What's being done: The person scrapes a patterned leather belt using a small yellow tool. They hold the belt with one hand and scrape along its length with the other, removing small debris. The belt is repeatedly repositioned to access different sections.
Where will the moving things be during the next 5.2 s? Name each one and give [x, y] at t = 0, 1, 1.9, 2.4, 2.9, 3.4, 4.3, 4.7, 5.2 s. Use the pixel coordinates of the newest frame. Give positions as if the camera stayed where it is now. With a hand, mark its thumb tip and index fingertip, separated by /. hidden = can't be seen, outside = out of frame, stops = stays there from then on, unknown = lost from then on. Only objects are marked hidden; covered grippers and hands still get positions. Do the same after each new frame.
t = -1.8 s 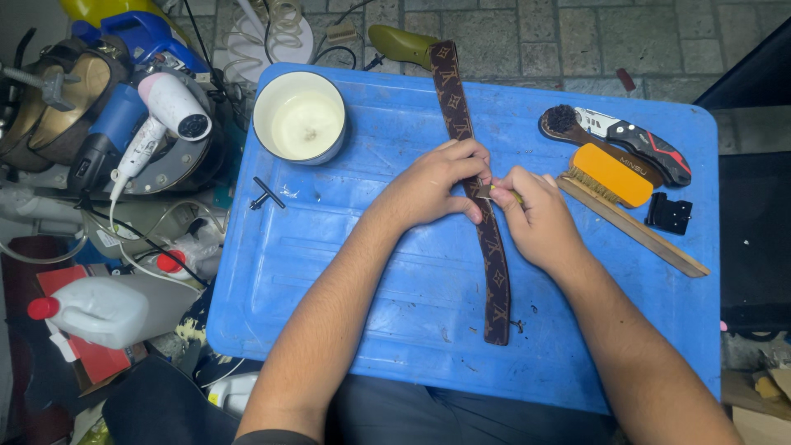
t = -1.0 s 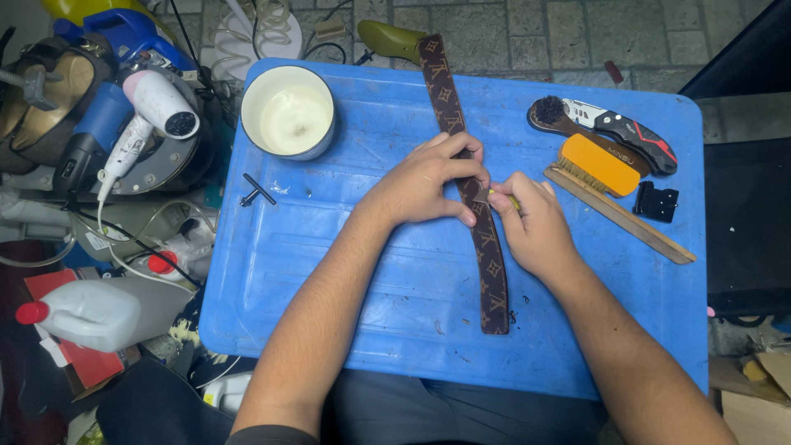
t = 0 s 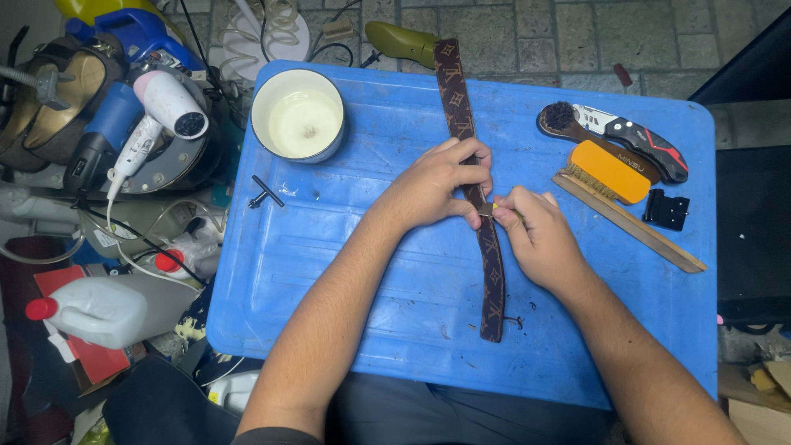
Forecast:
brown patterned leather belt: [462, 131] [463, 132] [460, 131] [463, 131] [453, 115] stops
small yellow scraper knife: [508, 210] [507, 214] [511, 222] [521, 230] [513, 212] [507, 205] [509, 210] [509, 206] [510, 223]
right hand: [497, 212]/[505, 215] [501, 216]/[509, 217] [504, 224]/[510, 226] [508, 230]/[510, 224] [503, 211]/[509, 202] [492, 203]/[501, 201] [497, 208]/[506, 209] [494, 203]/[504, 205] [497, 220]/[505, 219]

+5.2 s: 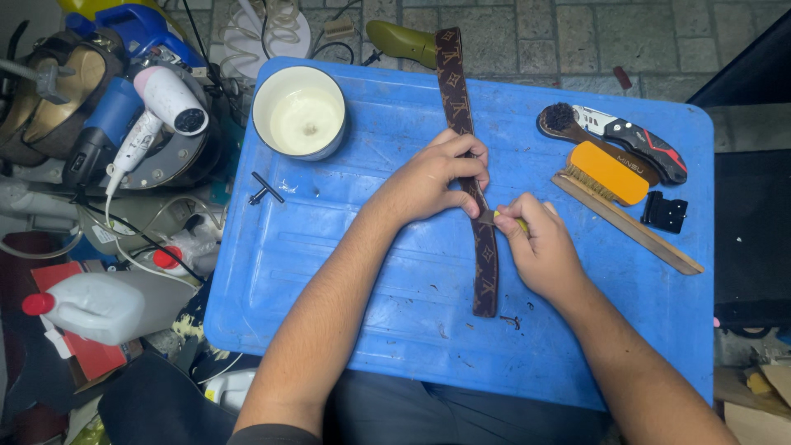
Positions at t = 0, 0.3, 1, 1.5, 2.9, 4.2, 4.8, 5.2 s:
small yellow scraper knife: [512, 221] [509, 213] [512, 220] [511, 225] [514, 226] [541, 242] [517, 227] [502, 209]
left hand: [476, 221]/[482, 185] [476, 221]/[483, 186] [475, 221]/[482, 184] [476, 221]/[480, 185] [476, 222]/[483, 186] [487, 194]/[487, 168] [482, 240]/[487, 206] [481, 235]/[489, 200]
right hand: [499, 218]/[507, 218] [496, 210]/[506, 212] [501, 220]/[508, 220] [501, 222]/[509, 224] [498, 225]/[507, 223] [524, 246]/[528, 220] [516, 224]/[512, 223] [500, 206]/[501, 204]

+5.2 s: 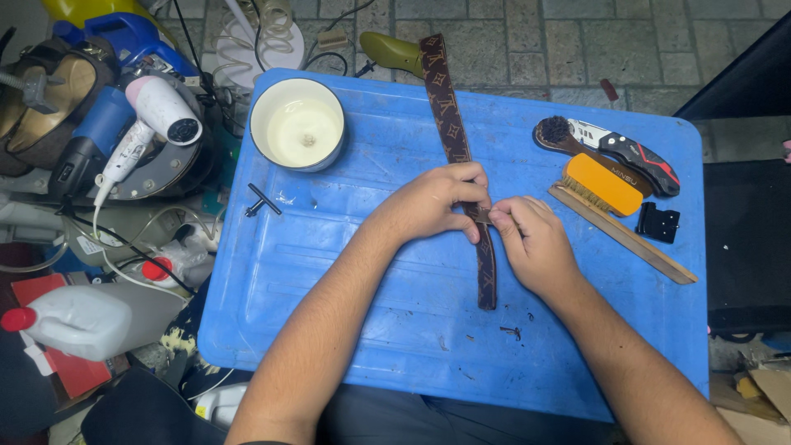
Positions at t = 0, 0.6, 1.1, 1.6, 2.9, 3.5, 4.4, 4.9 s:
small yellow scraper knife: [497, 218] [498, 227] [500, 252] [496, 217] [499, 244] [541, 233] [505, 225] [510, 236]
left hand: [477, 243]/[485, 209] [478, 240]/[484, 213] [480, 240]/[487, 212] [480, 239]/[489, 209] [480, 238]/[484, 210] [486, 217]/[504, 205] [492, 250]/[494, 214] [492, 252]/[498, 216]
right hand: [495, 215]/[496, 213] [496, 227]/[495, 223] [503, 250]/[501, 250] [501, 215]/[500, 215] [499, 246]/[499, 247] [542, 229]/[535, 232] [505, 226]/[502, 223] [510, 238]/[511, 237]

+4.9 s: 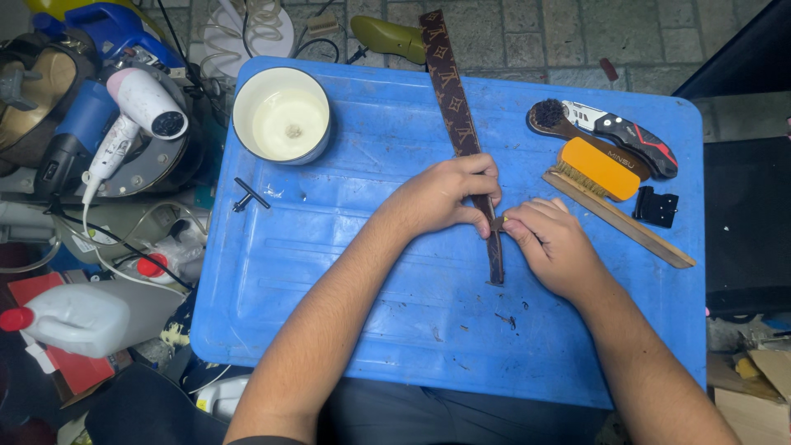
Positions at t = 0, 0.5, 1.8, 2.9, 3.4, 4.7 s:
small yellow scraper knife: [507, 222] [518, 214] [507, 231] [505, 226] [552, 210] [543, 227]
left hand: [488, 239]/[495, 202] [489, 234]/[500, 199] [490, 233]/[502, 199] [489, 232]/[499, 199] [475, 232]/[472, 209] [478, 217]/[474, 187]
right hand: [507, 225]/[508, 224] [518, 215]/[515, 213] [506, 231]/[506, 232] [507, 227]/[506, 230] [540, 207]/[539, 205] [525, 227]/[528, 232]

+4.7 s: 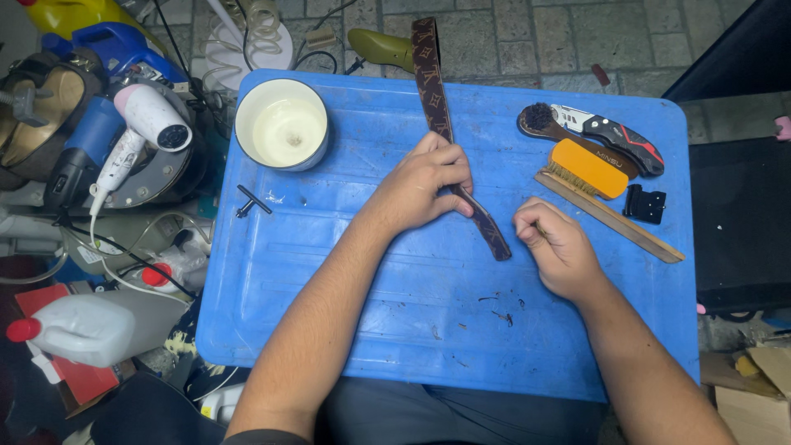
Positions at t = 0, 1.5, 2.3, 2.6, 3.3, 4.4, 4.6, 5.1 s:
small yellow scraper knife: [534, 226] [498, 230] [492, 225] [494, 228] [492, 232] [506, 215] [502, 216] [493, 222]
left hand: [471, 219]/[465, 190] [466, 239]/[472, 211] [471, 239]/[474, 212] [469, 239]/[474, 211] [462, 238]/[468, 210] [465, 241]/[481, 213] [466, 247]/[477, 217] [468, 245]/[473, 217]
right hand: [516, 227]/[520, 232] [509, 229]/[500, 222] [497, 230]/[491, 217] [496, 226]/[495, 220] [494, 237]/[486, 227] [507, 220]/[501, 216] [501, 218]/[498, 215] [487, 221]/[484, 218]

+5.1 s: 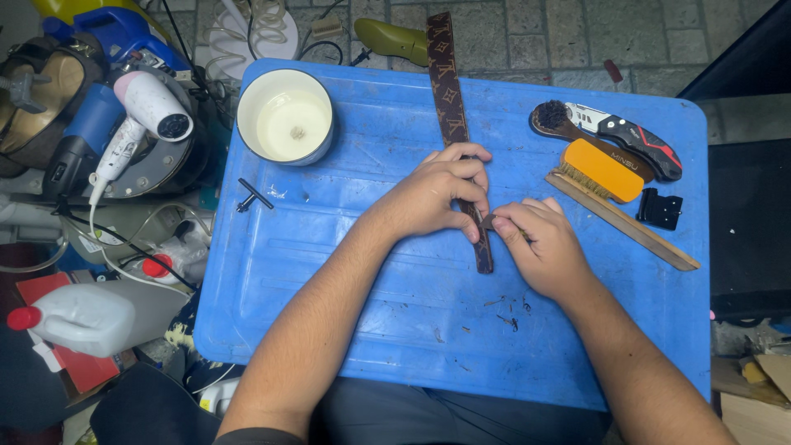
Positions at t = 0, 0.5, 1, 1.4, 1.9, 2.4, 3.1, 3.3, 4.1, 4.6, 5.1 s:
small yellow scraper knife: [504, 224] [497, 229] [500, 221] [501, 223] [501, 244] [499, 227] [499, 240] [501, 252] [501, 248] [500, 250] [499, 240]
right hand: [498, 223]/[494, 219] [498, 232]/[492, 227] [499, 221]/[495, 218] [497, 225]/[491, 219] [500, 246]/[497, 245] [498, 231]/[492, 224] [500, 244]/[496, 242] [502, 253]/[498, 252] [503, 249]/[500, 249] [500, 253]/[495, 251] [502, 243]/[496, 242]

